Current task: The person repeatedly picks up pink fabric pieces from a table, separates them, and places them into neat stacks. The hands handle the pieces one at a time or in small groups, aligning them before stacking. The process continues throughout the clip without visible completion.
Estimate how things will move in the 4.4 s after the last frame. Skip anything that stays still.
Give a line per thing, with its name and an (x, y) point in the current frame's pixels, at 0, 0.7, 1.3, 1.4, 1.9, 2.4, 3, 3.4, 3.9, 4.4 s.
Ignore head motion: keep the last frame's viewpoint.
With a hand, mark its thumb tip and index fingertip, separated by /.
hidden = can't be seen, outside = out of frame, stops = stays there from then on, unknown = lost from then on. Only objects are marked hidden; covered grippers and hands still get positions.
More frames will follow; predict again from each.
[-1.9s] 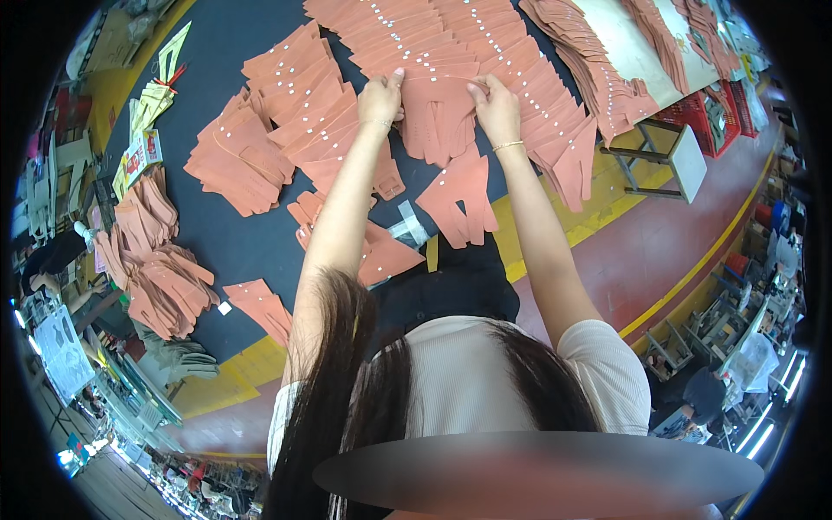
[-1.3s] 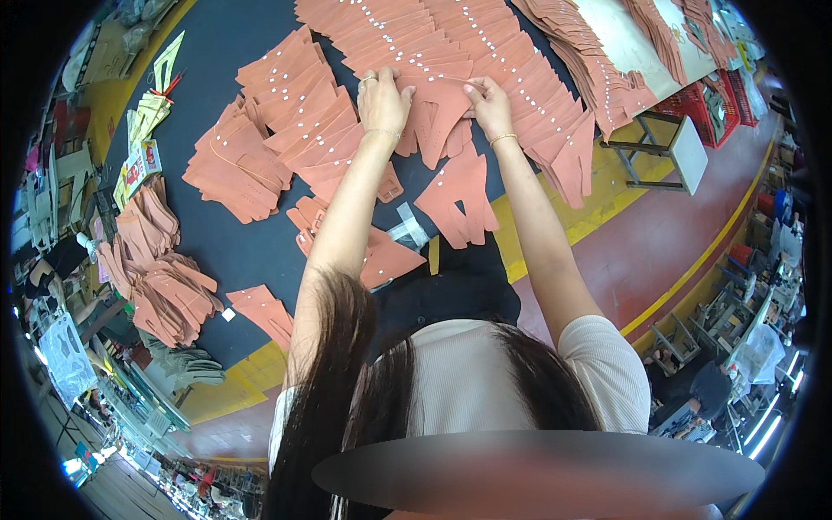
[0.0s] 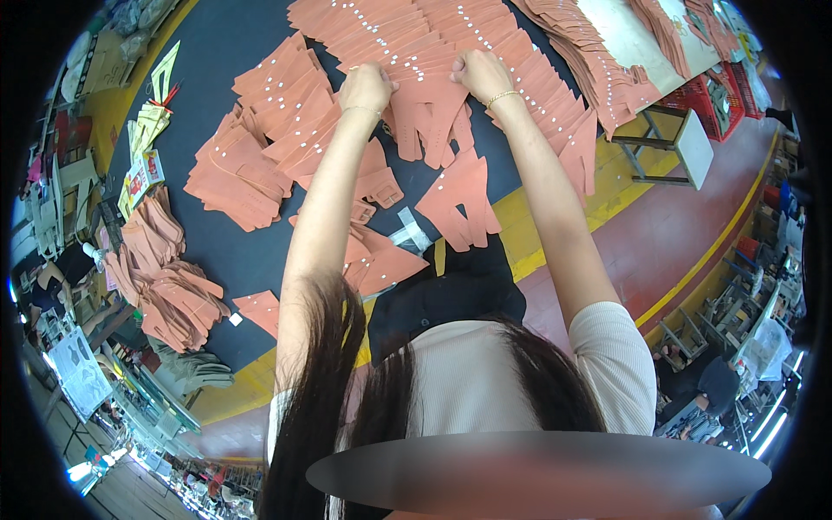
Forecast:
pink slotted fabric piece: (458, 196) (456, 197) (471, 191) (475, 185) (488, 173) (469, 192) (289, 358) (293, 306) (377, 244) (433, 110)
pink slotted fabric piece: (261, 312) (261, 312) (278, 308) (276, 309) (274, 310) (272, 314) (209, 369) (221, 395) (331, 286) (428, 112)
left hand: (396, 84)/(380, 84) (328, 207)/(313, 192) (281, 306)/(271, 316) (282, 303)/(270, 313) (285, 298)/(275, 310) (281, 301)/(271, 310) (228, 297)/(249, 253) (221, 310)/(282, 246) (347, 229)/(359, 207) (408, 98)/(391, 106)
right hand: (454, 77)/(461, 70) (471, 183)/(491, 179) (491, 172)/(504, 157) (493, 168)/(507, 154) (502, 158)/(521, 147) (497, 177)/(507, 168) (332, 307)/(328, 293) (347, 249)/(351, 230) (429, 196)/(431, 179) (460, 87)/(468, 86)

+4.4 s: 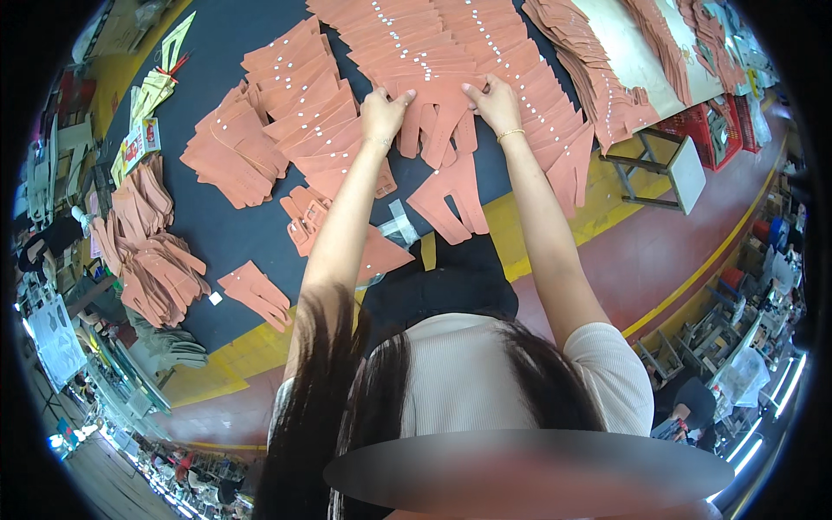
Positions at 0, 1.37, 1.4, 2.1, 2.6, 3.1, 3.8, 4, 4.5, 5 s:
pink slotted fabric piece: (450, 192) (465, 195) (467, 194) (440, 224) (239, 270) (266, 265) (404, 186) (433, 127) (436, 112) (431, 110)
pink slotted fabric piece: (255, 291) (252, 288) (253, 287) (251, 290) (227, 235) (255, 250) (398, 181) (430, 126) (432, 112) hidden
left hand: (412, 93)/(395, 100) (255, 296)/(242, 295) (257, 297)/(245, 298) (248, 278)/(241, 278) (215, 250)/(221, 218) (217, 266)/(249, 221) (377, 172)/(382, 161) (411, 118)/(408, 116) (411, 102)/(388, 99) (386, 116)/(347, 81)
right hand: (464, 88)/(472, 89) (480, 187)/(499, 177) (483, 186)/(501, 176) (468, 217)/(472, 208) (287, 234)/(288, 214) (322, 227)/(319, 191) (450, 172)/(448, 161) (464, 118)/(473, 123) (462, 99)/(475, 101) (463, 184)/(489, 169)

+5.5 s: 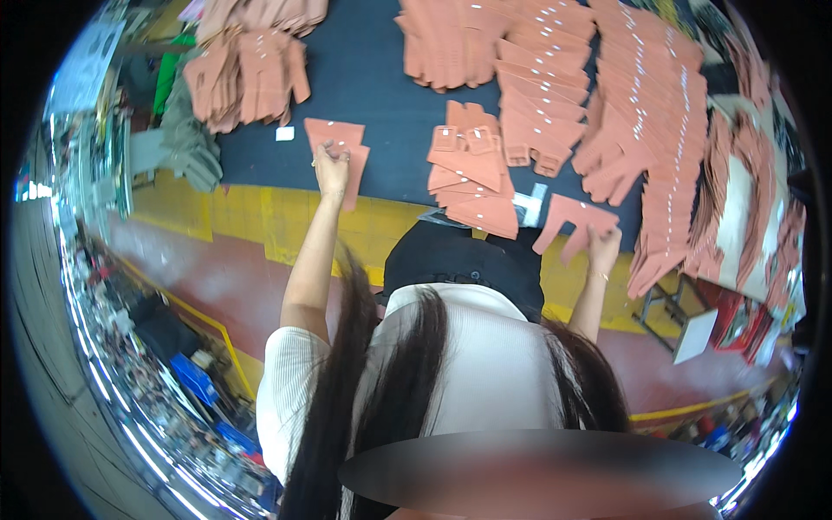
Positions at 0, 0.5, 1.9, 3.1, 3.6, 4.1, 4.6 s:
pink slotted fabric piece: (576, 221) (576, 235) (501, 158) (601, 200) (619, 161) stops
pink slotted fabric piece: (335, 146) (344, 145) (485, 105) (589, 171) (617, 154) (613, 161) hidden
left hand: (351, 150)/(333, 142) (348, 152)/(324, 151) (394, 69)/(482, 72) (575, 170)/(576, 153) (605, 143)/(596, 137) (600, 143)/(602, 102) (374, 133)/(361, 125)
right hand: (590, 224)/(605, 226) (598, 236)/(600, 233) (563, 167)/(565, 136) (627, 205)/(635, 190) (630, 170)/(631, 173) (632, 164)/(652, 166) (612, 161)/(624, 155)

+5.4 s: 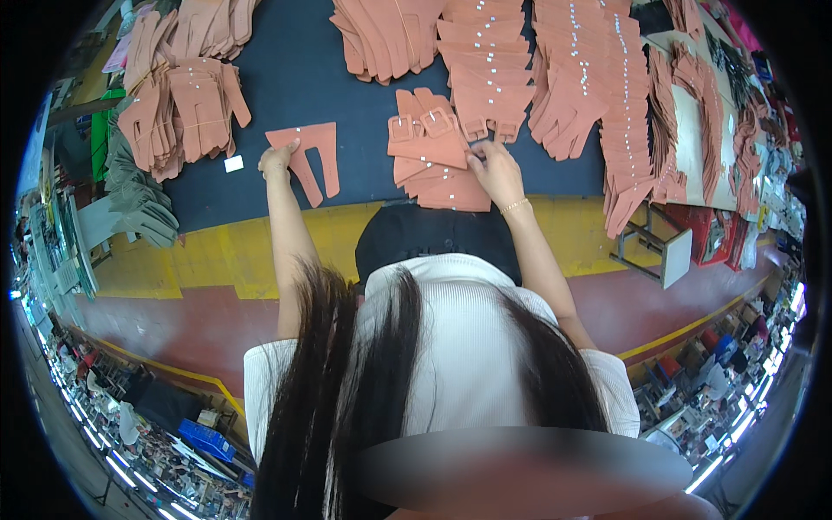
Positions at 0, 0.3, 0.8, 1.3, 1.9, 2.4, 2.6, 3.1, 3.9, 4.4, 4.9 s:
pink slotted fabric piece: (306, 148) (307, 150) (307, 150) (323, 176) (323, 176) (323, 176) (323, 176) (323, 176) (323, 176) (323, 176) (312, 144)
pink piece with two buckles: (428, 139) (426, 138) (421, 135) (425, 135) (427, 137) (333, 112) (326, 109) (357, 114) (417, 117) stops
pink piece with buckle: hidden hidden hidden hidden hidden (422, 155) (421, 123) (432, 127) hidden hidden hidden
left hand: (295, 138)/(283, 145) (296, 137)/(282, 145) (297, 136)/(285, 142) (331, 136)/(304, 128) (398, 128)/(402, 132) (308, 111)/(311, 96) (300, 118)/(303, 97) (339, 116)/(339, 96) (402, 120)/(392, 120) (358, 139)/(347, 155) (290, 152)/(275, 161)
right hand: (472, 159)/(478, 148) (456, 149)/(467, 133) (457, 133)/(461, 125) (464, 157)/(477, 149) (466, 157)/(468, 153) (445, 146)/(445, 138) (438, 134)/(433, 122) (463, 141)/(465, 131) (449, 187)/(450, 158) (452, 197)/(453, 174) (482, 188)/(460, 174)

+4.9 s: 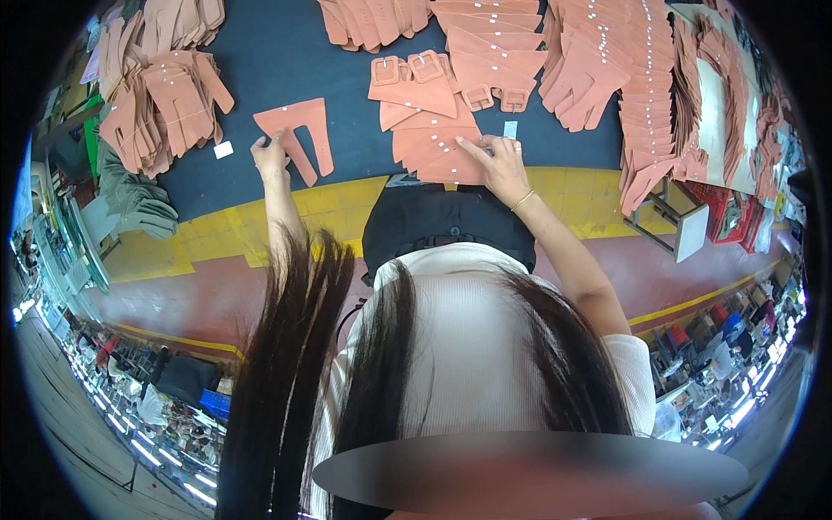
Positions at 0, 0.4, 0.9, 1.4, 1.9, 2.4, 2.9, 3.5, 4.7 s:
pink slotted fabric piece: (296, 127) (302, 128) (331, 125) (392, 151) (373, 150) (303, 111) stops
bundle of pink fabric pieces: (370, 21) (370, 21) (370, 21) (370, 21) (370, 21) (370, 21) outside outside (421, 133)
left hand: (282, 129)/(267, 138) (289, 126)/(279, 134) (311, 112)/(312, 105) (405, 126)/(404, 114) (305, 103)/(292, 86) (316, 40)/(289, 26) outside (354, 26)/outside (346, 142)/(379, 84)
right hand: (488, 159)/(463, 144) (480, 157)/(459, 142) (482, 156)/(461, 141) (433, 158)/(435, 130) (379, 149)/(377, 140) (429, 179)/(428, 162) (488, 162)/(491, 150) (459, 123)/(471, 97) (470, 110)/(494, 68)

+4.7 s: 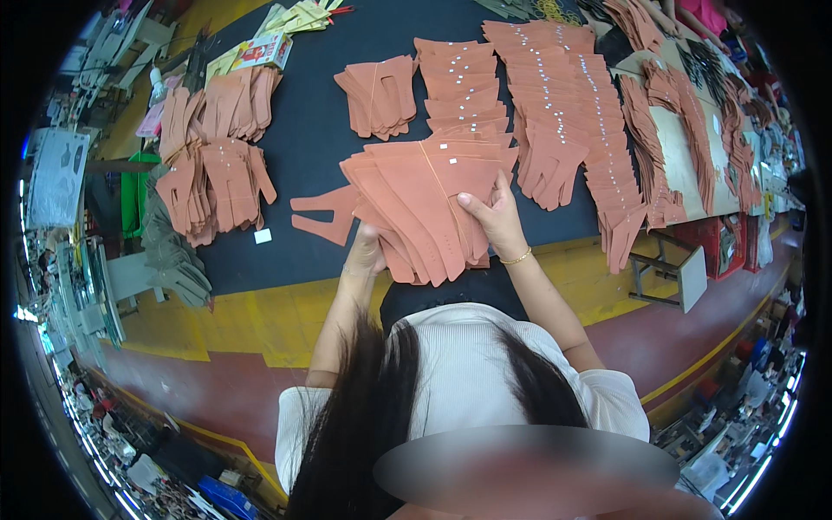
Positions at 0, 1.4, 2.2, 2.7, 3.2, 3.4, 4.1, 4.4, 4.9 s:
pink slotted fabric piece: (330, 212) (330, 212) (330, 212) (330, 211) (357, 101) (354, 93) stops
bundle of pink fabric pieces: (422, 205) (464, 216) (354, 274) (238, 258) (250, 185) (283, 172) (284, 178) (282, 175) (266, 207)
thin yellow rubber band: (434, 175) hidden (576, 199) stops
left hand: (372, 221)/(394, 185) (328, 227)/(337, 191) (361, 279)/(339, 263) (273, 267)/(263, 249) (301, 196)/(304, 181) (328, 185)/(324, 168) (326, 204)/(320, 177) (325, 223)/(297, 167) (297, 249)/(301, 227)
right hand: (458, 197)/(473, 164) (479, 239)/(477, 246) (479, 180)/(481, 174) (357, 197)/(359, 186) (354, 90)/(361, 73) (359, 144)/(371, 129) (347, 193)/(336, 162) (348, 201)/(341, 188) (329, 198)/(333, 181)

